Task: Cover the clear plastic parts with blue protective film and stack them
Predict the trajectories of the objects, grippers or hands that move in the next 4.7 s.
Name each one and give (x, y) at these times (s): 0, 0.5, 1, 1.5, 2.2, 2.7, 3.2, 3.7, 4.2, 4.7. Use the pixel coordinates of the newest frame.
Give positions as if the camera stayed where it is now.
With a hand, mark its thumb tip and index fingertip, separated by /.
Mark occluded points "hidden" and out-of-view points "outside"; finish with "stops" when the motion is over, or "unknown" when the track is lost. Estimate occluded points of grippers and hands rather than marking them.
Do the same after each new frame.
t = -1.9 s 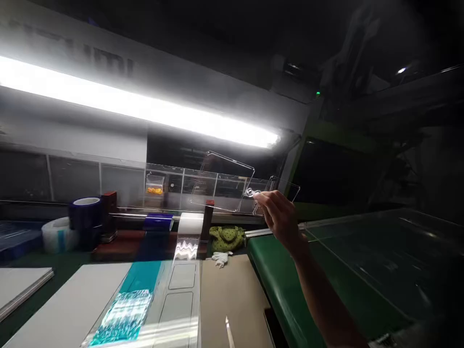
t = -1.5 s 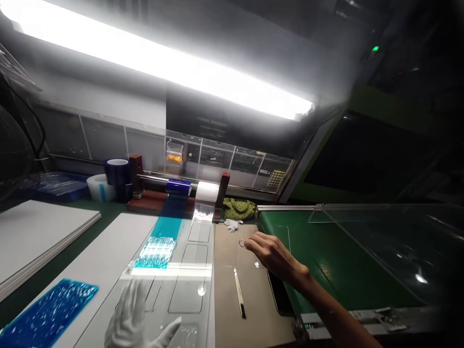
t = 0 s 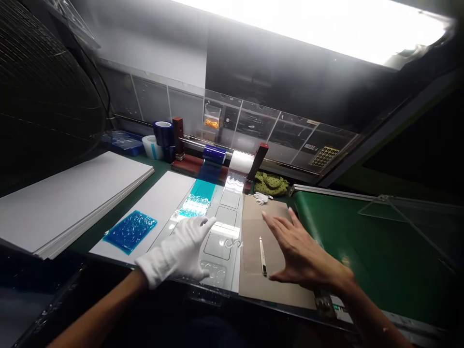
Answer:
clear plastic panel: (210, 242) (209, 256) (209, 251) (174, 278) (206, 296) outside outside outside (232, 329) (235, 335)
clear plastic panel: (260, 249) (252, 261) (253, 257) (254, 220) (253, 216) stops
slim craft knife: (262, 256) (262, 256) (262, 256) (262, 256) (271, 268) outside outside outside (281, 274) (275, 276)
small clear plastic sprue: (233, 243) (226, 245) (225, 247) hidden hidden hidden hidden hidden hidden hidden
left hand: (217, 278)/(219, 220) (217, 286)/(214, 228) (205, 279)/(201, 227) (180, 270)/(178, 257) (233, 327)/(210, 261) outside/(293, 324) outside outside outside/(252, 294) (218, 306)/(260, 311)
right hand: (265, 276)/(259, 214) (255, 289)/(252, 227) (260, 289)/(256, 225) (250, 221)/(262, 206) (269, 249)/(261, 253) outside outside outside (286, 279)/(279, 269) outside/(253, 289)

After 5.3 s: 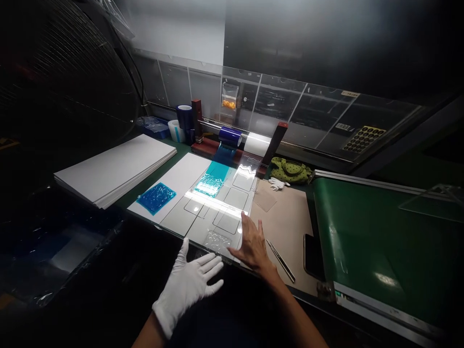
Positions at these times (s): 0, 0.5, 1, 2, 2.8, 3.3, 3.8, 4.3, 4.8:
clear plastic panel: (236, 237) (226, 222) (226, 220) (225, 224) stops
clear plastic panel: (265, 200) (265, 200) (265, 200) (238, 218) (242, 290) (253, 292) (243, 285) (244, 288) (222, 287)
small clear plastic sprue: hidden hidden hidden (255, 211) (269, 287) (278, 293) (286, 297) (294, 300) outside
left hand: (190, 245)/(218, 254) (174, 257)/(196, 254) (179, 249)/(189, 249) (234, 257)/(213, 220) (256, 319)/(259, 265) (268, 317)/(274, 266) (261, 309)/(259, 254) (258, 314)/(242, 253) (225, 275)/(237, 276)
right hand: (230, 246)/(241, 213) (227, 228)/(229, 205) (227, 224)/(231, 203) (268, 210)/(263, 212) (273, 279)/(264, 287) (288, 282)/(274, 288) (271, 277)/(267, 285) (303, 297)/(291, 295) outside

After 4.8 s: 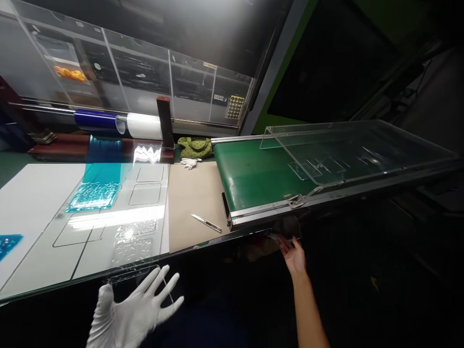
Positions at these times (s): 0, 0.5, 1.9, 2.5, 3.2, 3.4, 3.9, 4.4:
clear plastic panel: (141, 293) (121, 302) (165, 322) (164, 295) (137, 270) (145, 267) (149, 231) (147, 196)
slim craft knife: (207, 223) (205, 223) (192, 293) (210, 282) (205, 223) stops
left hand: (123, 281)/(156, 268) (94, 298)/(142, 275) outside/(173, 260) (177, 325)/(166, 246) (147, 271)/(102, 246) (142, 256)/(100, 238) (116, 244)/(52, 232) (79, 297)/(10, 308)
right hand: (286, 239)/(286, 241) (198, 222)/(197, 220) outside/(190, 314) (181, 320)/(206, 292) (168, 261)/(173, 224) (134, 298)/(144, 240) (142, 237)/(146, 202) (151, 206)/(147, 179)

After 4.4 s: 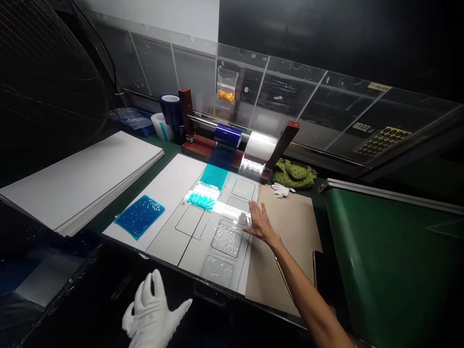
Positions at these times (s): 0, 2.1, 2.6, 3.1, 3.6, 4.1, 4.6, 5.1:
clear panel with blue film: (204, 196) (192, 213) (163, 279) (173, 250) stops
slim craft knife: (284, 276) (284, 276) (284, 276) (284, 276) (264, 258) (227, 252) (243, 260) (273, 281)
right hand: (243, 229)/(248, 201) (196, 222)/(198, 226) (161, 293)/(168, 305) (250, 269)/(252, 268) (263, 262)/(259, 261) (220, 250)/(219, 256) (237, 259)/(237, 264) (267, 278)/(267, 282)

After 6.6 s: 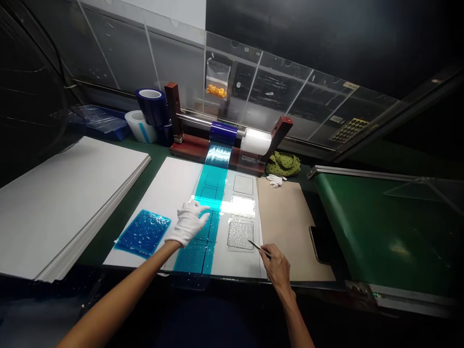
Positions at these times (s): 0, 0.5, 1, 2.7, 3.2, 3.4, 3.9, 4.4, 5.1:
clear plastic panel: (241, 233) (241, 233) (241, 233) (207, 199) stops
slim craft knife: (264, 251) (245, 214) (278, 221) (265, 232) (261, 227) (260, 226) (224, 237) (199, 244) (224, 250)
right hand: (263, 250)/(260, 250) (239, 214)/(240, 219) (271, 221)/(269, 226) (264, 234)/(265, 240) (260, 231)/(261, 237) (260, 229)/(260, 235) (229, 238)/(223, 242) (196, 240)/(196, 244) (228, 244)/(226, 250)

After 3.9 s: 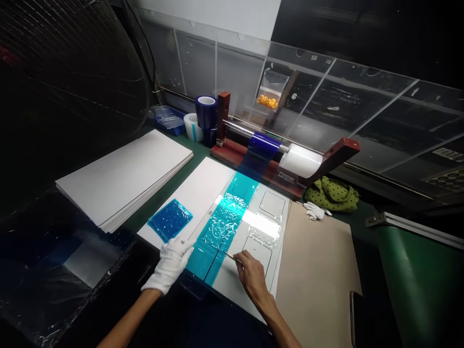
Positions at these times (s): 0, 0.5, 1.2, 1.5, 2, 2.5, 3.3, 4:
clear panel with blue film: (204, 263) (204, 263) (198, 269) (198, 268) (165, 223) (169, 219) stops
slim craft knife: (233, 258) (213, 250) (234, 268) (245, 282) (243, 286) (243, 289) (227, 223) (244, 226)
left hand: (193, 246)/(197, 241) (183, 260)/(185, 249) (175, 275)/(180, 277) (177, 280)/(179, 286) (144, 234)/(150, 231) (153, 216)/(155, 214) (210, 229)/(211, 219) (209, 226)/(211, 218)
right hand: (239, 260)/(232, 260) (207, 246)/(206, 250) (236, 265)/(233, 270) (249, 284)/(245, 284) (244, 290)/(240, 287) (244, 294)/(243, 289) (229, 223)/(226, 224) (242, 225)/(239, 228)

